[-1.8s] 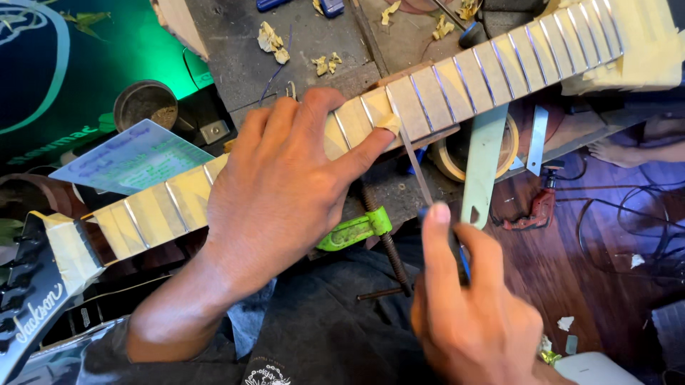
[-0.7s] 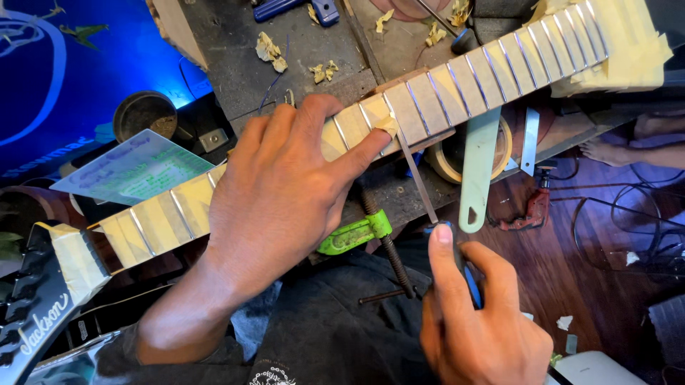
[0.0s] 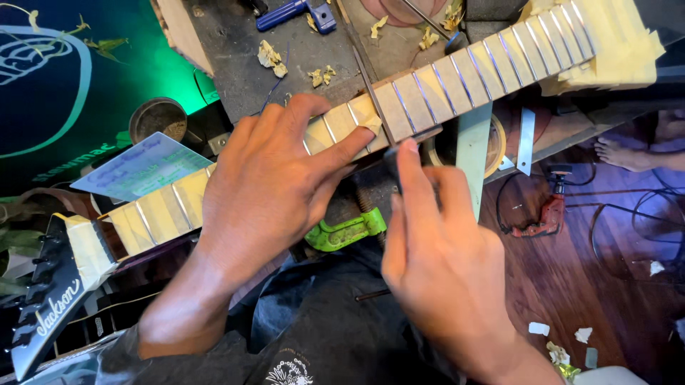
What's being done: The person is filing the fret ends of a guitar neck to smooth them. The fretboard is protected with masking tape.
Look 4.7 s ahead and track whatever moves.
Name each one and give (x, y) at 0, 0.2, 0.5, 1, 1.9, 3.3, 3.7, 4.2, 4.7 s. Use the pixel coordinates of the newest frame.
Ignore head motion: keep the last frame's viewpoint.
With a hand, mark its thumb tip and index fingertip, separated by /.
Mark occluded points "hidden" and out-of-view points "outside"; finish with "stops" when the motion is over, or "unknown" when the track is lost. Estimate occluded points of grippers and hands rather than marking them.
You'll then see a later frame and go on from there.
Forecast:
metal file with black and blue handle: (391, 142) (465, 203) (427, 223) (405, 174) (406, 171) (392, 135) (416, 203) (412, 188) (424, 222)
left hand: (340, 166)/(367, 131) (347, 166)/(374, 139) (325, 161)/(379, 153) (326, 169)/(376, 139) (322, 170)/(374, 139) (326, 166)/(372, 135) (324, 158)/(375, 145) (315, 163)/(373, 139) (316, 165)/(373, 135)
right hand: (394, 205)/(407, 145) (473, 257)/(494, 214) (442, 272)/(448, 236) (413, 227)/(416, 179) (416, 228)/(423, 176) (398, 196)/(406, 135) (425, 253)/(428, 210) (422, 241)/(413, 198) (434, 273)/(436, 233)

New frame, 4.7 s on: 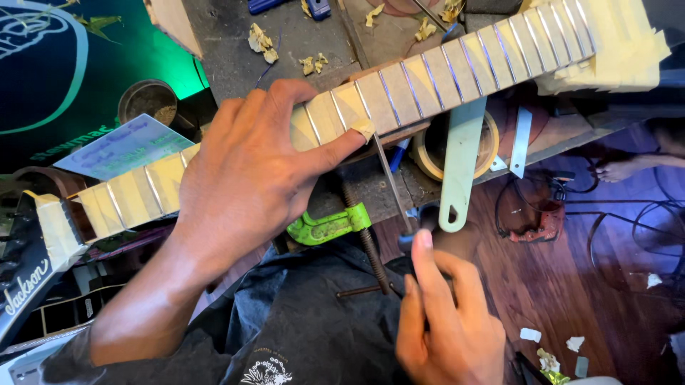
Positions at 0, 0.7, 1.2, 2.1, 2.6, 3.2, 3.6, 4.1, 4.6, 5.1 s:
metal file with black and blue handle: (408, 226) (405, 218) (387, 168) (388, 164) (422, 172) (399, 195) (402, 196) (377, 137) (408, 219) (416, 234)
left hand: (301, 161)/(360, 134) (303, 161)/(360, 137) (314, 158)/(359, 137) (311, 160)/(361, 135) (326, 158)/(358, 145) (303, 161)/(366, 139) (316, 156)/(367, 130) (306, 161)/(360, 140) (304, 153)/(364, 144) (318, 173)/(372, 135)
right hand: (415, 278)/(419, 238) (413, 267)/(418, 227) (397, 222)/(402, 170) (395, 222)/(403, 167) (437, 230)/(448, 178) (406, 241)/(412, 196) (413, 243)/(416, 202) (392, 190)/(391, 138) (423, 269)/(427, 221) (439, 282)/(438, 234)

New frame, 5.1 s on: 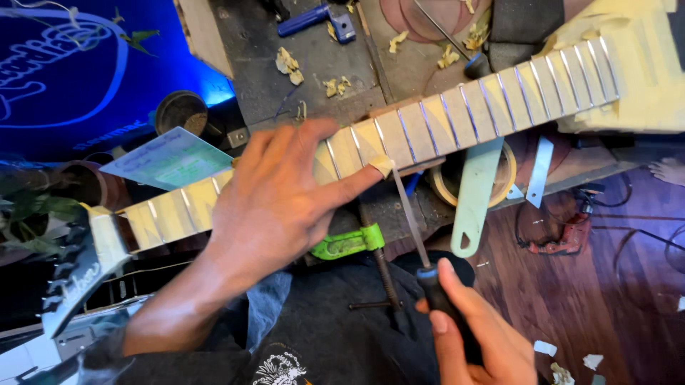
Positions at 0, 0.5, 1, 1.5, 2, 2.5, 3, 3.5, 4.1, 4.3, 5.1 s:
metal file with black and blue handle: (424, 260) (406, 209) (400, 200) (414, 219) (401, 207) (407, 216) (410, 226) (403, 191) (402, 191) (406, 211) (411, 219)
left hand: (335, 193)/(387, 165) (315, 196)/(375, 167) (321, 193)/(371, 172) (328, 186)/(366, 175) (318, 186)/(371, 175) (316, 195)/(368, 170) (314, 192)/(364, 168) (313, 191)/(364, 164) (316, 191)/(363, 164) (316, 192)/(361, 164) (315, 192)/(367, 167)
right hand: (442, 309)/(445, 262) (423, 258)/(425, 209) (414, 248)/(420, 204) (432, 270)/(435, 221) (409, 256)/(416, 209) (417, 263)/(422, 214) (420, 269)/(425, 225) (413, 237)/(417, 191) (411, 238)/(417, 191) (415, 256)/(422, 210) (420, 265)/(425, 219)

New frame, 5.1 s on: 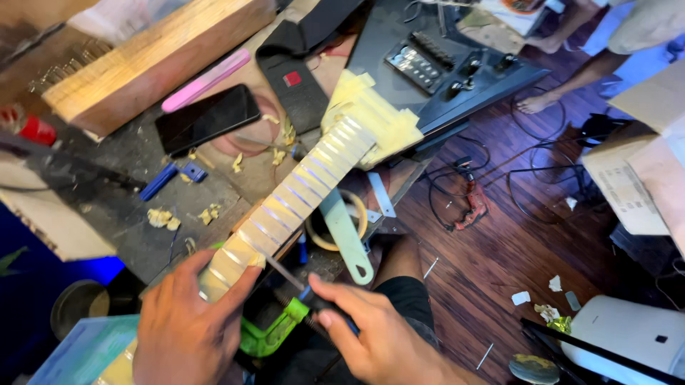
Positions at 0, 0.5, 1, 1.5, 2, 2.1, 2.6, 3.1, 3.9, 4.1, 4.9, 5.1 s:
metal file with black and blue handle: (300, 288) (325, 280) (331, 305) (319, 301) (285, 270) (293, 278) (280, 263) (287, 278) (322, 301) (281, 263) (275, 267) (303, 291)
left hand: (227, 309)/(255, 266) (238, 290)/(249, 269) (217, 305)/(256, 260) (225, 296)/(256, 255) (233, 291)/(257, 257) (240, 286)/(255, 267) (225, 288)/(255, 256) (227, 295)/(257, 260) (229, 289)/(262, 259) (232, 289)/(259, 256) stops
right hand: (323, 317)/(311, 281) (354, 318)/(341, 279) (362, 341)/(335, 318) (343, 335)/(330, 301) (313, 304)/(297, 265) (326, 319)/(300, 281) (309, 300)/(290, 260) (317, 310)/(300, 274) (347, 332)/(335, 300) (309, 295)/(293, 257) (306, 304)/(288, 263) (331, 323)/(314, 289)

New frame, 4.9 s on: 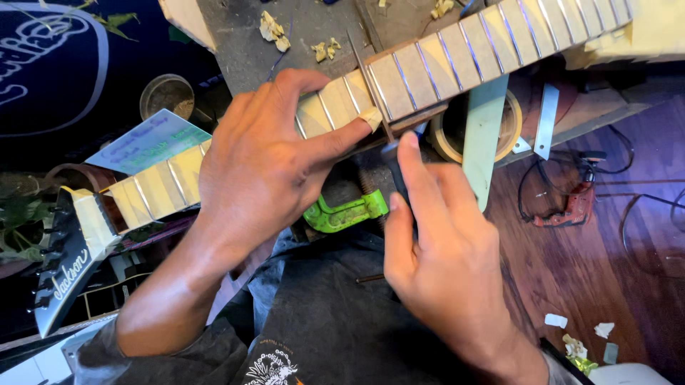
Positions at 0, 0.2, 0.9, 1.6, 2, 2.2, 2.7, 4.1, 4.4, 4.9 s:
metal file with black and blue handle: (390, 138) (407, 184) (418, 197) (428, 168) (402, 160) (399, 151) (421, 192) (397, 141) (410, 186) (427, 217)
left hand: (329, 141)/(366, 123) (328, 140)/(367, 125) (314, 145)/(374, 120) (317, 141)/(374, 126) (314, 145)/(375, 123) (312, 151)/(373, 123) (314, 140)/(374, 126) (325, 146)/(374, 130) (330, 147)/(373, 135) (318, 142)/(372, 136)
right hand: (402, 201)/(410, 140) (420, 237)/(426, 187) (427, 245)/(437, 192) (443, 223)/(455, 165) (416, 214)/(418, 164) (412, 205)/(416, 150) (439, 246)/(446, 191) (411, 193)/(415, 139) (420, 234)/(428, 186) (444, 268)/(447, 218)

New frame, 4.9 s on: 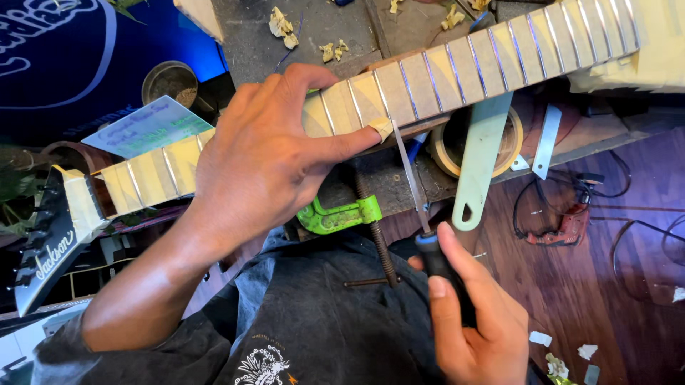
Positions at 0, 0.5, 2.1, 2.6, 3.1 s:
metal file with black and blue handle: (425, 227) (418, 198) outside hidden hidden
left hand: (322, 143)/(377, 141) (349, 148)/(365, 138) (313, 141)/(363, 116) (319, 145)/(368, 119) (322, 143)/(364, 119)
right hand: (438, 280)/(445, 230) (429, 257)/(427, 210) outside unknown

